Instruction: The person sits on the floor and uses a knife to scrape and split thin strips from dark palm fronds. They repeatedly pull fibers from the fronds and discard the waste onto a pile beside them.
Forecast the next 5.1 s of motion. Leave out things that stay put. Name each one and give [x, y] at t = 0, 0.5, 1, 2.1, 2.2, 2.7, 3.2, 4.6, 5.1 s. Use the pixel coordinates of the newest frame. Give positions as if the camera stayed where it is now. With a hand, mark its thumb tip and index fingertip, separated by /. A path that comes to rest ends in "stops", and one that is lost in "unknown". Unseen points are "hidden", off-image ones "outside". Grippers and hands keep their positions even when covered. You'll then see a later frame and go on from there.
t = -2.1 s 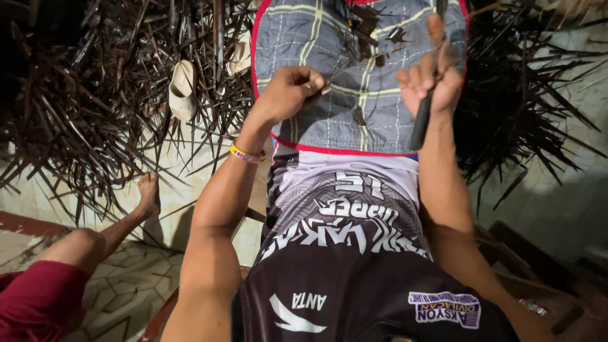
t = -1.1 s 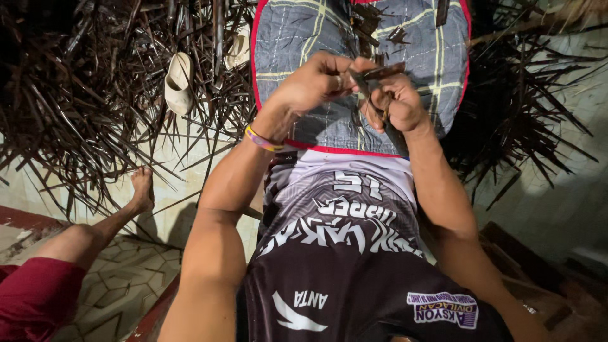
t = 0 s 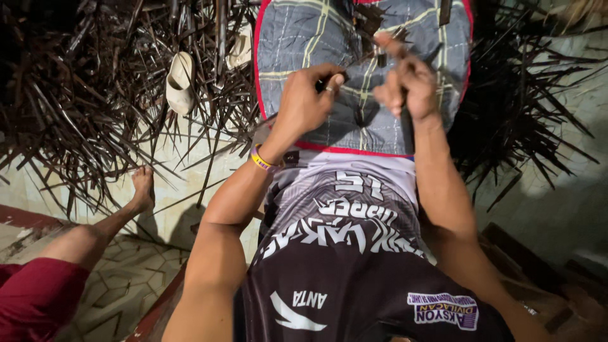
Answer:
black-handled knife: [403, 97] [396, 103] [400, 103] [383, 99] [383, 101] [389, 107] [384, 98] [387, 94] [423, 92]
dark palm frond with thin midrib: [328, 85] [353, 82] [342, 85] [366, 53] [368, 54] [374, 65] [364, 64] [367, 68] [346, 82]
left hand: [340, 78]/[344, 79] [356, 77]/[353, 95] [340, 82]/[344, 94] [351, 66]/[364, 56] [362, 61]/[369, 65] [358, 73]/[363, 85] [352, 72]/[364, 66] [365, 72]/[360, 87] [342, 72]/[342, 90]
right hand: [400, 62]/[381, 38] [387, 73]/[377, 50] [394, 67]/[375, 45] [374, 75]/[370, 39] [377, 77]/[372, 39] [385, 88]/[368, 60] [379, 81]/[371, 48] [390, 88]/[373, 55] [429, 69]/[418, 25]

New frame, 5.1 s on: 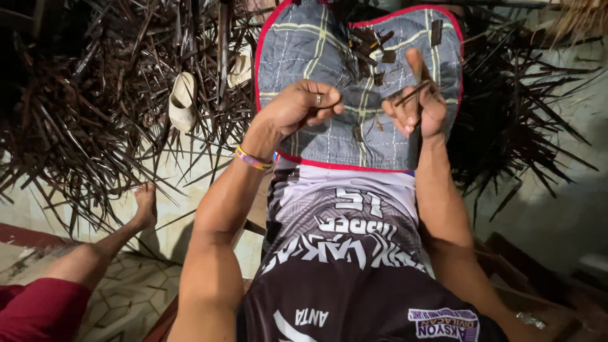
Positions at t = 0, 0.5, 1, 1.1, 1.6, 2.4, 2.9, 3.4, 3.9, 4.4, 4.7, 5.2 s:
black-handled knife: [418, 112] [379, 116] [377, 122] [378, 120] [378, 132] [382, 127] [407, 120] [373, 129] [381, 130] [396, 126] [390, 122] [405, 110]
dark palm frond with thin midrib: [344, 105] [345, 80] [354, 87] [355, 88] [360, 95] [354, 93] [340, 99] [344, 103] [347, 106] [339, 106] [328, 104] [309, 102]
left hand: [340, 95]/[340, 112] [341, 82]/[333, 93] [354, 91]/[360, 96] [354, 87]/[359, 95] [354, 97]/[354, 104] [362, 94]/[360, 107] [339, 103]/[346, 108] [343, 106]/[356, 108] [353, 104]/[364, 105] [341, 102]/[340, 112] [327, 105]/[329, 111] [300, 117]/[308, 114]
right hand: [423, 91]/[410, 50] [373, 103]/[358, 79] [368, 106]/[355, 72] [371, 104]/[358, 69] [371, 117]/[353, 98] [373, 107]/[359, 79] [403, 84]/[379, 91] [365, 120]/[350, 84] [372, 113]/[358, 88] [385, 100]/[373, 68] [381, 101]/[374, 70] [406, 79]/[401, 48]

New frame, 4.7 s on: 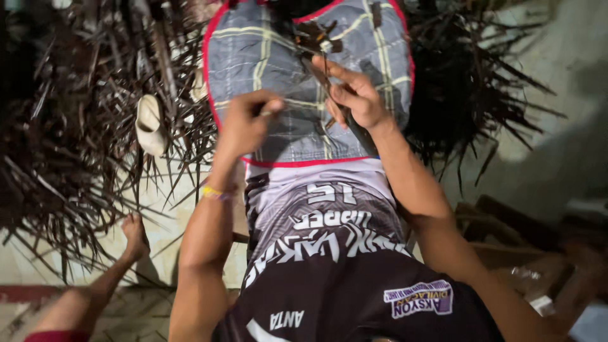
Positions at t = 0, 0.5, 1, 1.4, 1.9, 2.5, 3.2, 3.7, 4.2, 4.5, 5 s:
black-handled knife: [344, 109] [357, 94] [353, 90] [347, 91] [354, 88] [359, 86] [355, 87] [343, 91] [336, 87] [343, 97] [372, 89]
dark palm frond with thin midrib: [280, 103] [261, 104] [275, 85] [243, 47] [273, 25] [249, 70] [272, 54] [35, 124] outside [130, 40] [293, 29]
left hand: [280, 104]/[283, 109] [255, 120]/[264, 116] [267, 96]/[274, 93] [237, 66]/[243, 60] [266, 37]/[271, 39] [233, 66]/[224, 88] [272, 54]/[274, 48] [121, 71]/[92, 52] [158, 41]/outside [59, 105]/[67, 105] [273, 46]/[282, 41]
right hand: [330, 90]/[317, 61] [350, 64]/[340, 34] [348, 62]/[331, 54] [339, 67]/[324, 60] [351, 57]/[334, 54] [352, 54]/[333, 50] [347, 56]/[331, 48] [334, 62]/[326, 63] [334, 63]/[325, 64] [332, 66]/[318, 69] [372, 53]/[357, 47]

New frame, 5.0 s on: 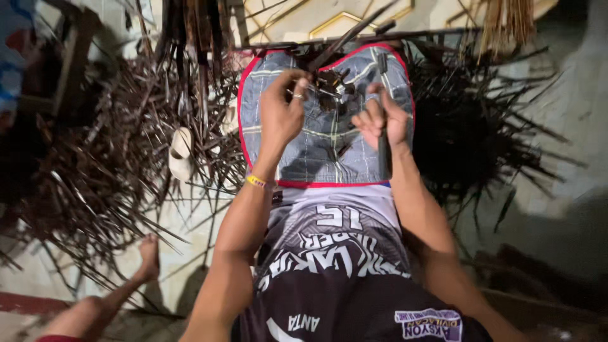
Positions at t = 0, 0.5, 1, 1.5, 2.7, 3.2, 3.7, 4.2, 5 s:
black-handled knife: [383, 122] [349, 131] [349, 133] [349, 130] [377, 124] [356, 130] [372, 126] [363, 127] [357, 133]
dark palm frond with thin midrib: [318, 66] [339, 83] [334, 95] [335, 96] [323, 121] [332, 112] [331, 108] [335, 99] [336, 103]
left hand: [301, 78]/[309, 75] [324, 95]/[326, 99] [313, 104]/[316, 101] [313, 112]/[316, 109] [314, 122]/[316, 119] [317, 116]/[320, 117] [302, 124]/[307, 130] [319, 107]/[331, 100] [318, 112]/[317, 123]
right hand: [384, 92]/[371, 86] [343, 113]/[336, 84] [340, 113]/[328, 95] [341, 114]/[334, 87] [381, 96]/[373, 123] [346, 114]/[330, 90] [368, 100]/[360, 76] [355, 105]/[347, 81] [344, 113]/[338, 90]

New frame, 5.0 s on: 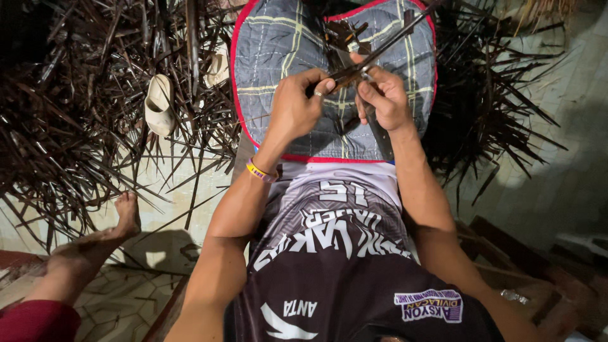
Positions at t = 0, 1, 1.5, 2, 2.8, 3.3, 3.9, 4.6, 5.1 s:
black-handled knife: [371, 109] [377, 93] [371, 90] [370, 88] [361, 105] [370, 100] [385, 85] [366, 103] [388, 93]
dark palm frond with thin midrib: [350, 72] [304, 51] [298, 60] [311, 72] [325, 76] [331, 74] [288, 87] [335, 73] [296, 86]
left hand: [329, 82]/[326, 95] [313, 73]/[302, 37] [284, 73]/[294, 49] [305, 80]/[311, 72] [317, 83]/[325, 79] [322, 89]/[327, 85] [280, 95]/[282, 92] [326, 78]/[330, 78] [291, 91]/[295, 97]
right hand: [359, 84]/[352, 55] [373, 65]/[360, 66] [367, 65]/[356, 58] [366, 64]/[353, 56] [351, 85]/[336, 62] [363, 80]/[358, 55] [385, 53]/[375, 31] [357, 82]/[345, 51] [383, 55]/[374, 31]

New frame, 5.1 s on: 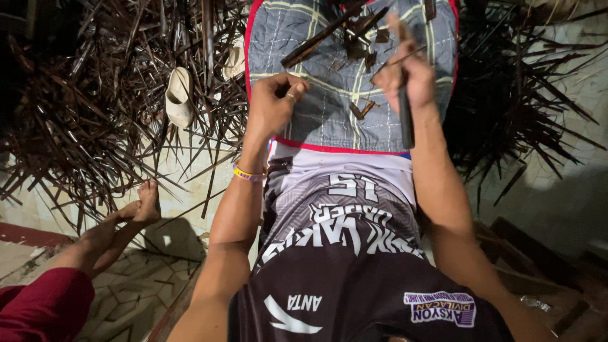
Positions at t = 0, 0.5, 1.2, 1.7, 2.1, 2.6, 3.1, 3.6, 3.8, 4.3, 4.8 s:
black-handled knife: [403, 87] [389, 93] [381, 96] [415, 82] [384, 82] [390, 87] [405, 82] [384, 87] [398, 68] [382, 83] [408, 74]
dark palm frond with thin midrib: [308, 80] [331, 65] [339, 81] [287, 89] [272, 72] [277, 58] hidden hidden hidden hidden hidden
left hand: [302, 85]/[307, 91] [319, 70]/[325, 75] [328, 84]/[334, 90] [279, 97]/[285, 96] [267, 75]/[271, 78] [278, 52]/[274, 49] [242, 65]/[241, 70] [251, 80]/[247, 92] [251, 81]/[247, 90] [260, 70]/[268, 77] [341, 83]/[345, 74]
right hand: [399, 48]/[389, 22] [380, 62]/[361, 50] [372, 76]/[361, 43] [418, 44]/[407, 12] [374, 58]/[375, 49] [372, 61]/[373, 49] [399, 49]/[386, 44] [365, 77]/[357, 74] [397, 44]/[387, 45] [364, 75]/[365, 61] [404, 46]/[397, 45]

